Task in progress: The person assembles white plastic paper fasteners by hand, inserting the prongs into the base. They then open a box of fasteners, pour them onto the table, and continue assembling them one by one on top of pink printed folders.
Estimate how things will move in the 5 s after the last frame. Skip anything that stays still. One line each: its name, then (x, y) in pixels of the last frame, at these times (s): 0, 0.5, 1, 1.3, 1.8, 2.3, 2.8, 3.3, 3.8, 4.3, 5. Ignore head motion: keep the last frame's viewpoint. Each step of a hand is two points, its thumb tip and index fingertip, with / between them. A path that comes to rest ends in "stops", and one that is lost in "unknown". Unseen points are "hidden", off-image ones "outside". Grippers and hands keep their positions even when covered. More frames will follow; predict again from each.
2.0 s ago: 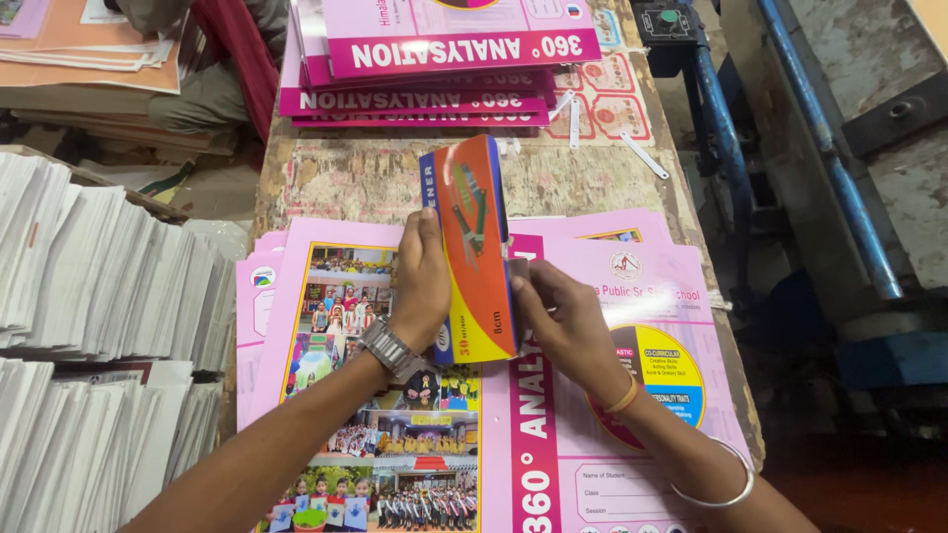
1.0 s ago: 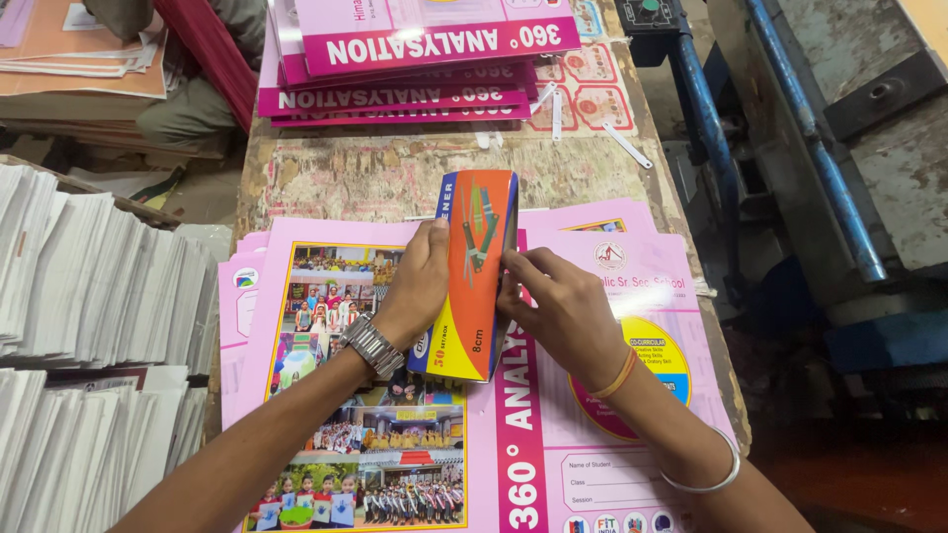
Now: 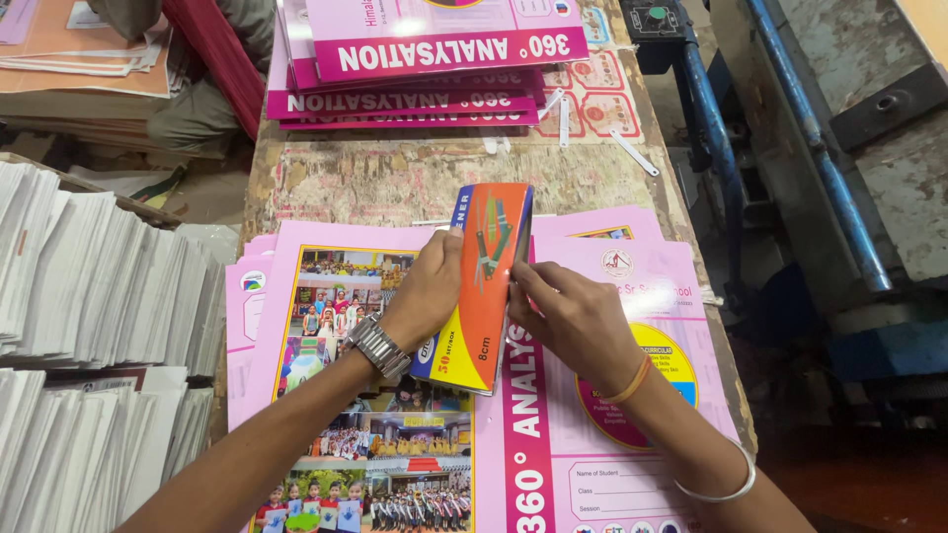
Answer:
left hand: (455, 229)/(465, 253) (447, 224)/(457, 242) (461, 235)/(456, 243) (469, 238)/(456, 244) (467, 240)/(452, 246) (468, 243)/(451, 242) (463, 240)/(452, 237) (467, 240)/(452, 242) (469, 242)/(449, 253) (463, 240)/(454, 242) (476, 242)/(457, 242)
right hand: (514, 296)/(512, 266) (515, 281)/(516, 267) (531, 304)/(506, 290) (521, 311)/(513, 297) (512, 307)/(498, 293) (502, 305)/(508, 291) (513, 303)/(499, 287) (498, 282)/(507, 270) (518, 312)/(508, 290) (510, 312)/(502, 288) (509, 287)/(521, 282)

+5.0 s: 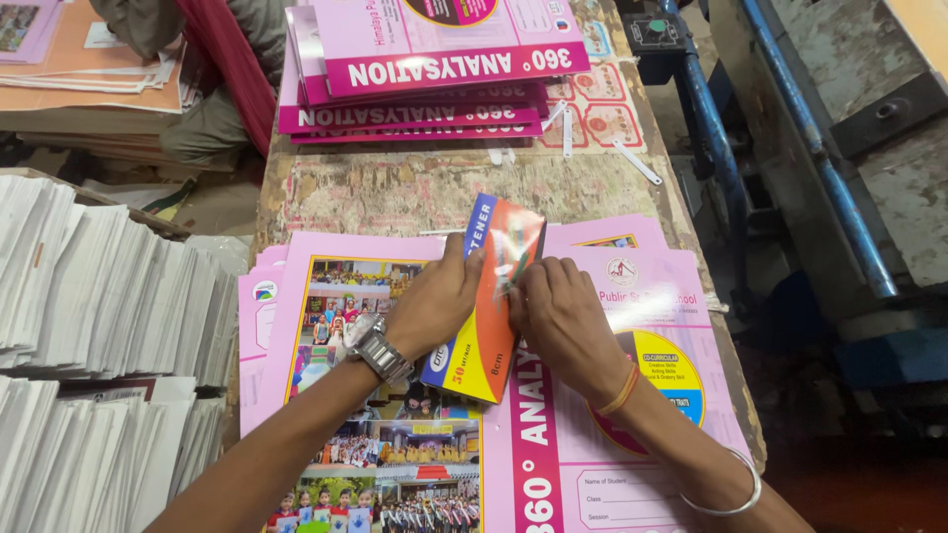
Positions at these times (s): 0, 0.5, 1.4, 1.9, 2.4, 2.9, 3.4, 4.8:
orange and blue paper fastener box: (486, 296) (487, 294) (415, 266) (477, 297) (493, 284) (492, 295) (482, 300) (473, 310)
left hand: (483, 250)/(464, 250) (472, 248)/(457, 245) (422, 203)/(402, 215) (491, 253)/(477, 245) (527, 310)/(501, 240) (526, 313)/(507, 258) (469, 250)/(462, 254) (444, 231)/(464, 235)
right hand: (516, 293)/(528, 288) (522, 304)/(523, 288) (476, 468)/(501, 455) (513, 315)/(501, 283) (535, 301)/(526, 286) (525, 306)/(526, 299) (513, 312)/(511, 301) (480, 332)/(462, 314)

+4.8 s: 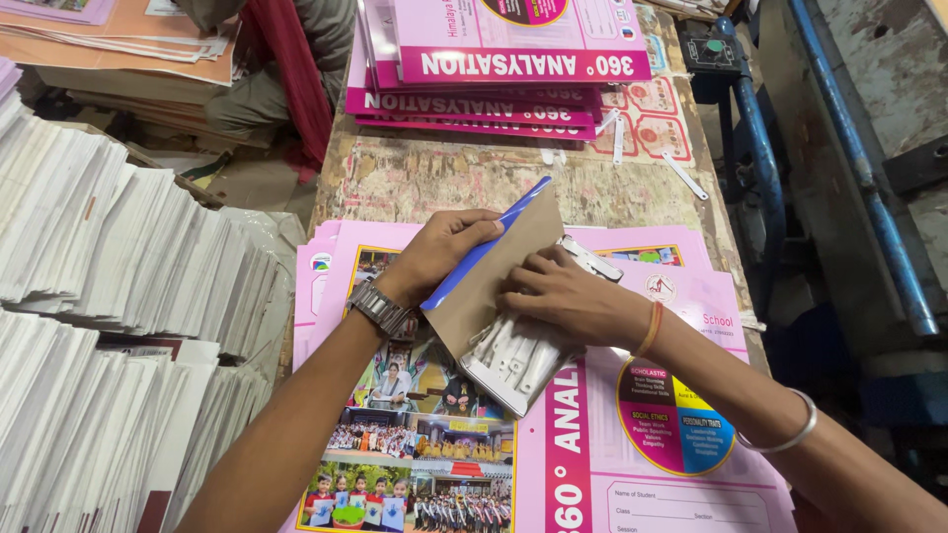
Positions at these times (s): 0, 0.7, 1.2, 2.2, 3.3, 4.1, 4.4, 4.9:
handful of white fastener bars: (526, 314) (559, 164) (567, 180) (567, 180) (567, 180) hidden hidden hidden
handful of white fastener bars: hidden hidden hidden (516, 331) (579, 137) (577, 180) stops
handful of white fastener bars: hidden hidden hidden hidden hidden (506, 344) (504, 357) (522, 368)
right hand: (521, 330)/(505, 311) (589, 169)/(582, 152) (602, 140)/(595, 136) (542, 364)/(490, 314) (598, 157)/(585, 130) (550, 321)/(527, 303) (517, 377)/(491, 336) (543, 384)/(526, 361)

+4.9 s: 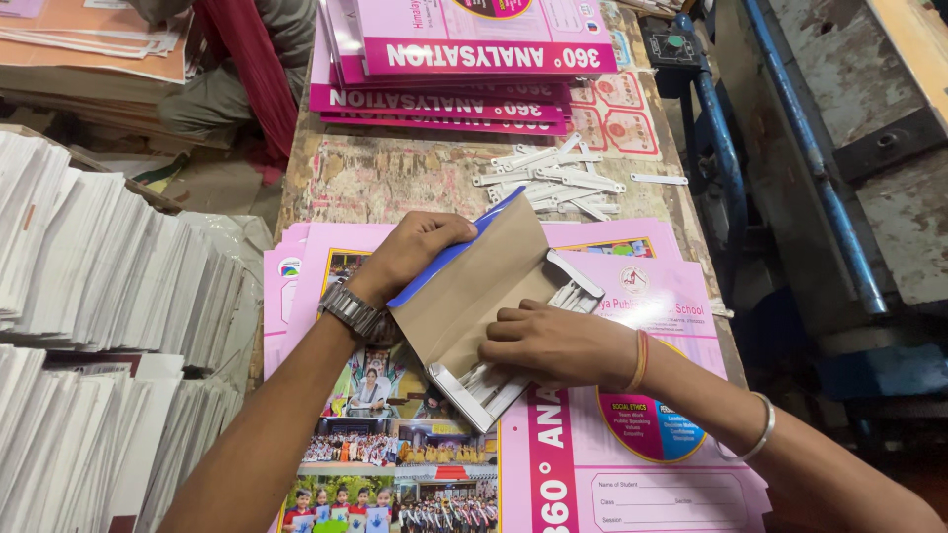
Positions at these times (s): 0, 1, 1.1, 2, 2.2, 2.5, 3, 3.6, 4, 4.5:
handful of white fastener bars: (496, 367) (552, 133) (548, 166) (571, 176) hidden hidden hidden hidden hidden hidden
small bunch of white fastener bars: hidden (540, 298) (540, 298) (535, 303) (542, 303) (551, 283) (593, 284) (619, 187) hidden hidden
right hand: (518, 382)/(500, 360) (561, 144)/(564, 123) (557, 165)/(550, 143) (551, 339)/(513, 322) (575, 360)/(532, 328) (579, 299)/(553, 284) (589, 266)/(608, 220) (605, 197)/(603, 174) (534, 376)/(506, 328) (528, 369)/(525, 343)

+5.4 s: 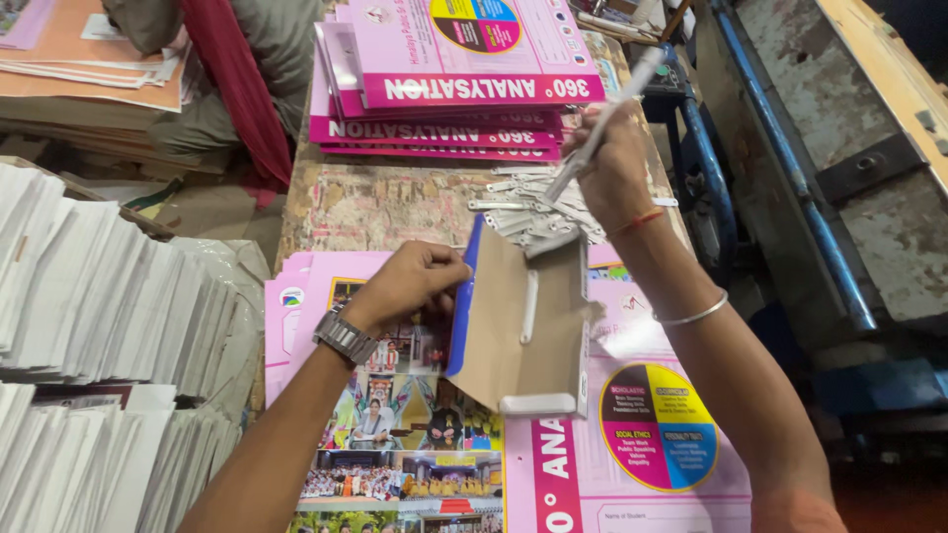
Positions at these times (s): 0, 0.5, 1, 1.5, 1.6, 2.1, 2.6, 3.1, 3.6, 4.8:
orange and blue paper fastener box: (521, 318) (503, 328) (515, 341) (503, 328) (497, 314) (549, 254) (699, 171) (679, 173) (628, 163) (628, 160)
bundle of long white prong strips: (601, 127) (538, 138) (517, 351) (579, 178) (570, 153) (637, 290) (771, 207) (738, 214) (704, 202) (350, 233)
single white fastener bar: (529, 306) (529, 306) (508, 311) (536, 211) (541, 193) hidden hidden hidden hidden hidden
left hand: (470, 269)/(470, 287) (467, 273)/(458, 285) (470, 280)/(456, 287) (466, 270)/(458, 279) (461, 260)/(453, 274) (474, 250)/(490, 243) (507, 275)/(507, 287) (508, 278)/(509, 290) (508, 277)/(506, 289) (297, 188)/(330, 192)
right hand: (633, 94)/(593, 111) (550, 150)/(554, 138) (542, 342)/(496, 333) (555, 193)/(563, 173) (553, 182)/(559, 159) (607, 307)/(615, 272) (729, 203)/(736, 188) (711, 203)/(709, 193) (680, 210)/(679, 177) (503, 310)/(504, 345)

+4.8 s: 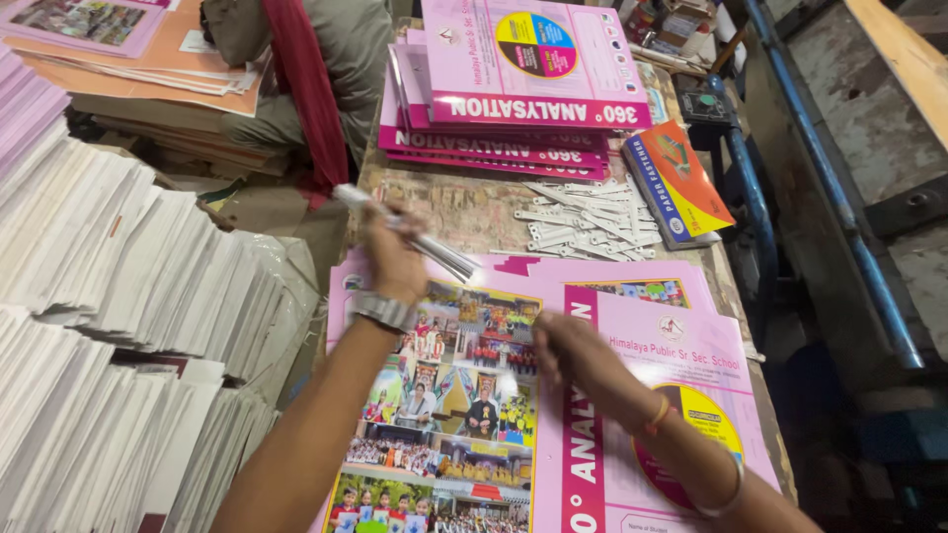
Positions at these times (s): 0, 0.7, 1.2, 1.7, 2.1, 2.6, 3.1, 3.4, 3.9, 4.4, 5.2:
pink printed folder: (547, 452) (547, 452) (547, 452) (547, 452) (547, 452) (547, 452) (544, 401) (571, 414) (572, 447) (568, 438) (563, 420)
bundle of long white prong strips: (406, 232) (514, 282) (517, 306) (477, 252) (464, 207) (443, 210) (452, 222) stops
single white prong strip: hidden hidden hidden hidden hidden hidden (498, 169) (555, 356) (585, 361) (569, 358) (543, 354)
left hand: (360, 189)/(389, 194) (515, 240)/(533, 269) (517, 250)/(537, 285) (461, 216)/(472, 213) (454, 204)/(456, 187) (530, 296)/(501, 244) (516, 283)/(492, 246) (520, 279)/(509, 241) (555, 301)/(539, 269) (559, 304)/(559, 265) (559, 297)/(559, 263)
right hand: (545, 313)/(544, 347) (534, 235)/(521, 252) (570, 214)/(568, 242) (515, 215)/(507, 214) (498, 239)/(491, 234) (486, 211)/(471, 198) (554, 208)/(555, 200) (565, 373)/(559, 354) (591, 370)/(582, 355) (611, 220)/(607, 211) (603, 424)/(580, 402)

